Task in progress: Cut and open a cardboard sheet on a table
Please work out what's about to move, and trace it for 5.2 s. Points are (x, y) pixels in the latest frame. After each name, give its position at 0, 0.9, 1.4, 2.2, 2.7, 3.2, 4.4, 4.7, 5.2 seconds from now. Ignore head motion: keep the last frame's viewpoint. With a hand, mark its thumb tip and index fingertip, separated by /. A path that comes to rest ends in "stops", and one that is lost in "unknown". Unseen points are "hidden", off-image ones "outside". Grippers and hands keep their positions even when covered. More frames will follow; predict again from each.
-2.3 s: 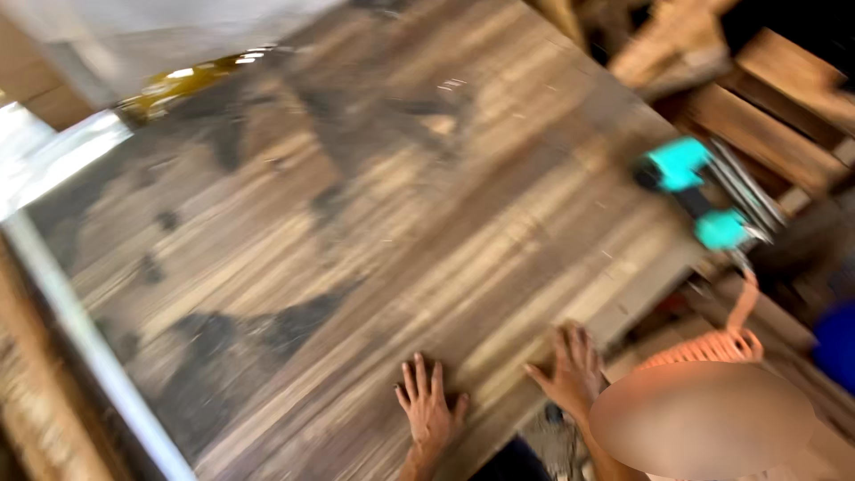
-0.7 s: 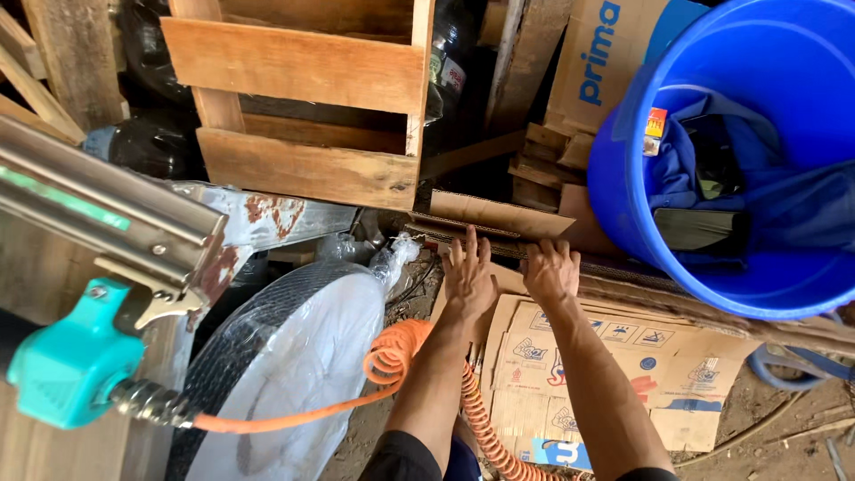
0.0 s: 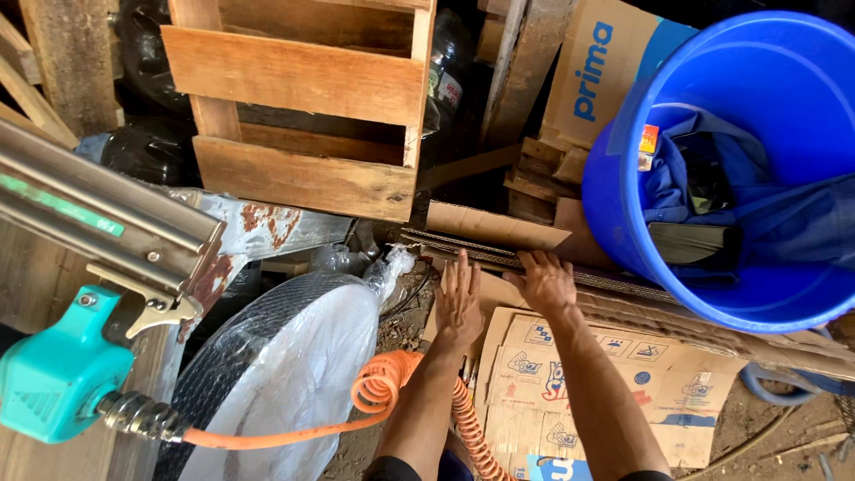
brown Superco cardboard box: hidden (596, 301) (632, 332) hidden outside outside hidden hidden hidden
red and brown Slai O'lai cardboard box: hidden hidden hidden hidden hidden hidden (653, 327) (643, 329) (663, 341)
left hand: (474, 309)/(475, 266) (494, 301)/(496, 300) (559, 348)/(557, 342) unknown
right hand: (508, 273)/(520, 255) (545, 298)/(550, 290) (619, 351)/(618, 344) unknown

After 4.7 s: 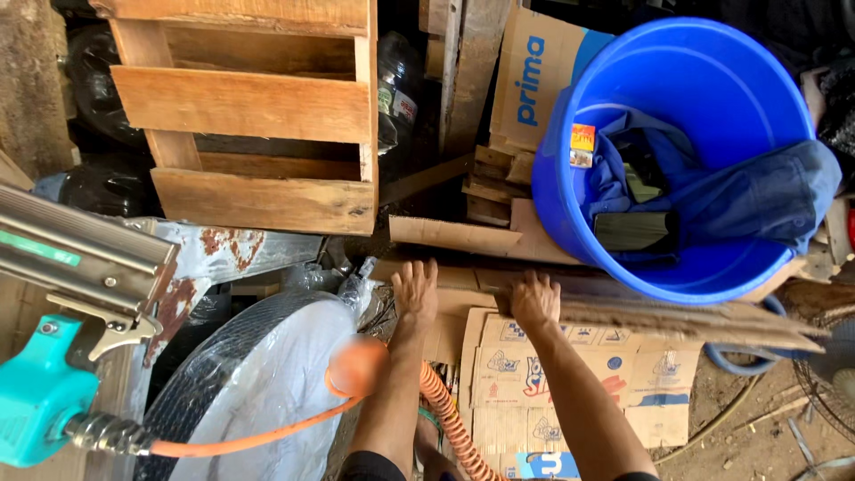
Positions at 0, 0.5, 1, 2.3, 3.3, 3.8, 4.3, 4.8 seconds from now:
red and brown Slai O'lai cardboard box: (588, 301) (603, 327) hidden hidden hidden hidden hidden hidden
left hand: (426, 289)/(432, 268) (463, 293)/(468, 287) outside outside outside outside outside outside
right hand: (518, 293)/(517, 288) (533, 301)/(546, 291) (724, 471)/outside outside outside outside outside outside

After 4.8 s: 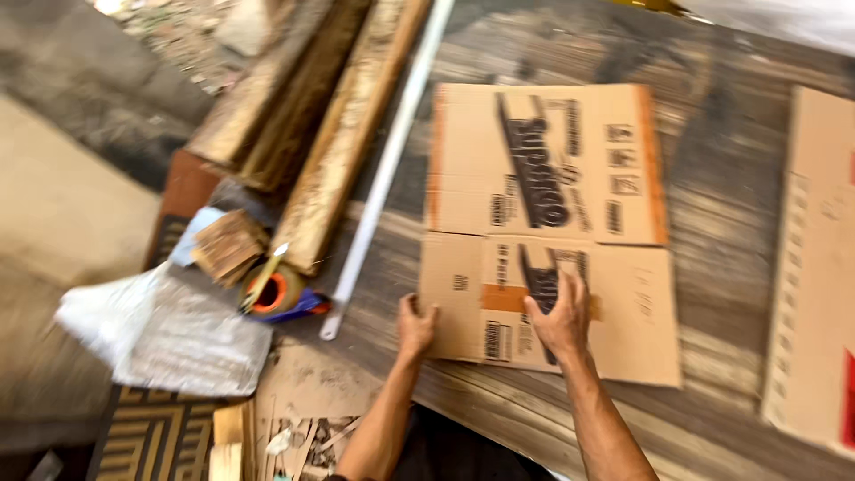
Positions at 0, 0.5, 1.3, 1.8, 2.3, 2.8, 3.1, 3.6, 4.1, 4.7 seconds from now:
brown Superco cardboard box: (548, 235) (541, 227) (541, 227) (541, 227) (547, 237) (549, 241) (557, 216) (569, 230) (570, 232) (575, 217)
yellow utility knife: (263, 279) (263, 279) (282, 262) (446, 231) (604, 292) (597, 298) (636, 304) (698, 339) (700, 337) (710, 328)
left hand: (439, 307)/(416, 296) (325, 333)/(321, 331) (297, 298)/(288, 291) (402, 265)/(396, 258) (450, 276)/(420, 263) (461, 270)/(459, 265) (451, 246)/(452, 242) (497, 294)/(494, 281) (562, 397)/(559, 371) (609, 391)/(608, 332)
right hand: (528, 302)/(565, 275) (285, 314)/(277, 296) (271, 281)/(274, 271) (452, 251)/(446, 254) (591, 311)/(596, 318) (594, 321)/(593, 323) (599, 327)/(627, 326) (637, 337)/(671, 354) (675, 347)/(676, 353) (681, 340)/(673, 348)

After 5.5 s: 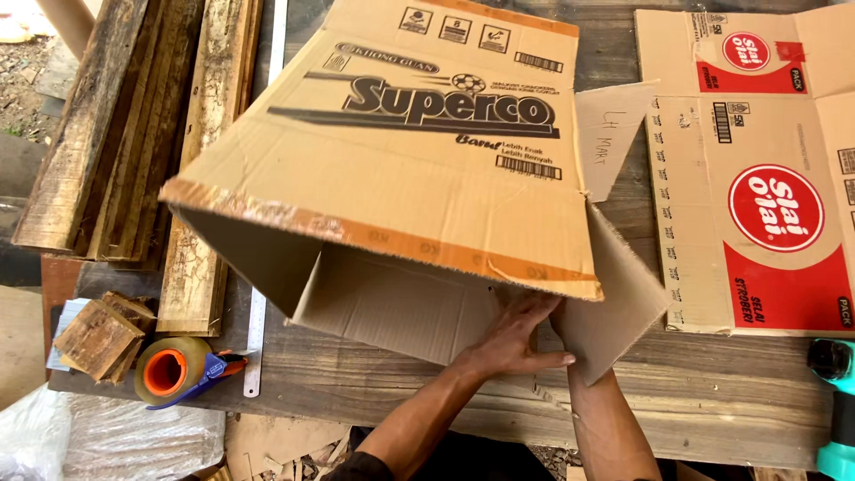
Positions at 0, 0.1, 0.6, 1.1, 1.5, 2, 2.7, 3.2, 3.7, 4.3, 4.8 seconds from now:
brown Superco cardboard box: (441, 174) (427, 180) (452, 234) (387, 249) (407, 254) (420, 258) (386, 248) (391, 236) (409, 210) (417, 199) (428, 194)
yellow utility knife: hidden hidden hidden (444, 287) (472, 292) (501, 293) (501, 327) (528, 305) (456, 316) (449, 315) (442, 304)
left hand: (569, 364)/(563, 290) (567, 363)/(562, 296) (573, 361)/(585, 303) (522, 387)/(510, 342) (427, 342)/(404, 320) (327, 317)/(273, 333) (245, 303)/(228, 302) (217, 315)/(222, 287) (243, 335)/(249, 316) (354, 339)/(346, 324) (398, 332)/(384, 318)
right hand: (563, 273)/(555, 274) (561, 273)/(553, 272) (550, 278)/(543, 272) (433, 334)/(459, 280) (484, 323)/(493, 296) (507, 333)/(517, 306) (509, 352)/(516, 326) (513, 331)/(539, 305) (445, 338)/(468, 314) (444, 318)/(468, 307) (438, 301)/(457, 296)

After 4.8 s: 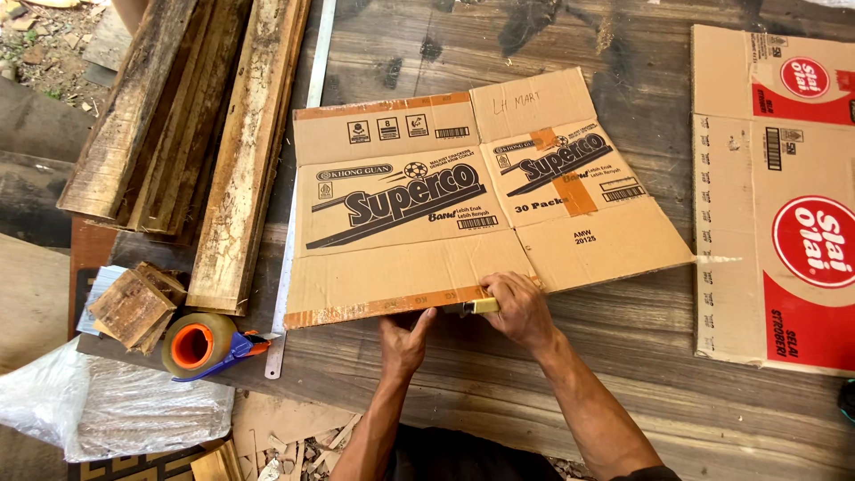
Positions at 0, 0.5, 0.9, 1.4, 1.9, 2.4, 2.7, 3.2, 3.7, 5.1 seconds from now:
brown Superco cardboard box: (474, 194) (474, 197) (461, 186) (460, 209) (506, 170) (563, 233) (532, 271) (522, 286) (522, 288) (512, 282)
yellow utility knife: (476, 306) (467, 305) (540, 304) (516, 337) (608, 334) (567, 290) (535, 283) (497, 269) (484, 265) (474, 246)
left hand: (424, 328)/(410, 313) (430, 314)/(407, 311) (409, 312)/(403, 303) (407, 308)/(400, 303) (365, 315)/(359, 307) (384, 338)/(418, 306) (408, 381)/(423, 353) (471, 305)/(466, 286) (467, 243)/(476, 228) (460, 226)/(461, 227)
right hand: (472, 302)/(491, 299) (474, 291)/(490, 294) (525, 274)/(541, 292) (518, 284)/(535, 301) (611, 290)/(636, 307) (560, 326)/(585, 306) (531, 303)/(535, 296) (498, 298)/(497, 290) (493, 295)/(489, 263) (488, 289)/(478, 254)

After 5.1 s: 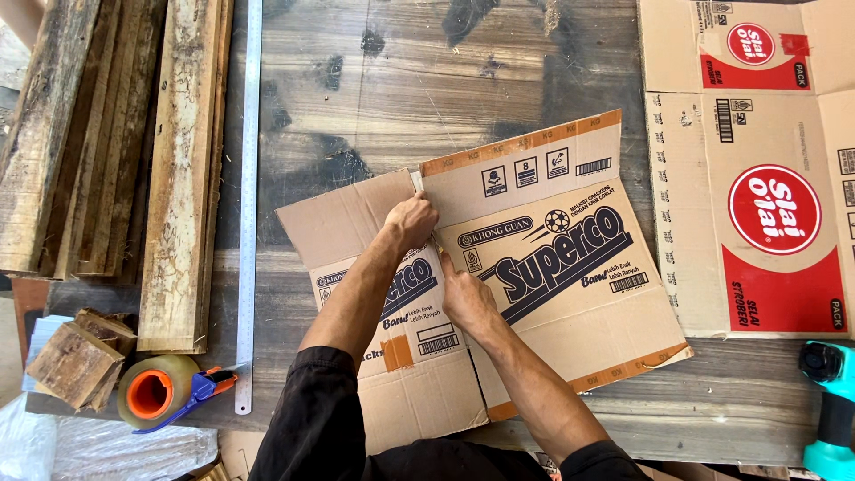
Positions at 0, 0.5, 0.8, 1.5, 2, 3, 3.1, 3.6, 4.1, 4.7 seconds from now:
brown Superco cardboard box: (481, 278) (482, 276) (483, 277) (489, 278) (492, 278) (487, 276) (486, 277) (498, 280) (493, 272) (497, 281)
yellow utility knife: (438, 247) (438, 244) (439, 245) (445, 250) (445, 249) (449, 265) (449, 267) (452, 260) (459, 286) (467, 294)
left hand: (425, 224)/(425, 224) (431, 221)/(430, 223) (432, 217)/(431, 220) (436, 217)/(435, 221) (436, 219)/(435, 223) (434, 219)/(433, 223) (434, 220)/(432, 223) (438, 221)/(437, 224) (437, 222)/(435, 223) (457, 265)/(452, 245)
right hand: (456, 290)/(443, 255) (451, 281)/(440, 252) (453, 282)/(442, 255) (455, 288)/(447, 260) (458, 287)/(449, 259) (466, 311)/(454, 281) (467, 315)/(454, 285) (468, 306)/(457, 273) (475, 332)/(464, 301) (482, 342)/(472, 306)

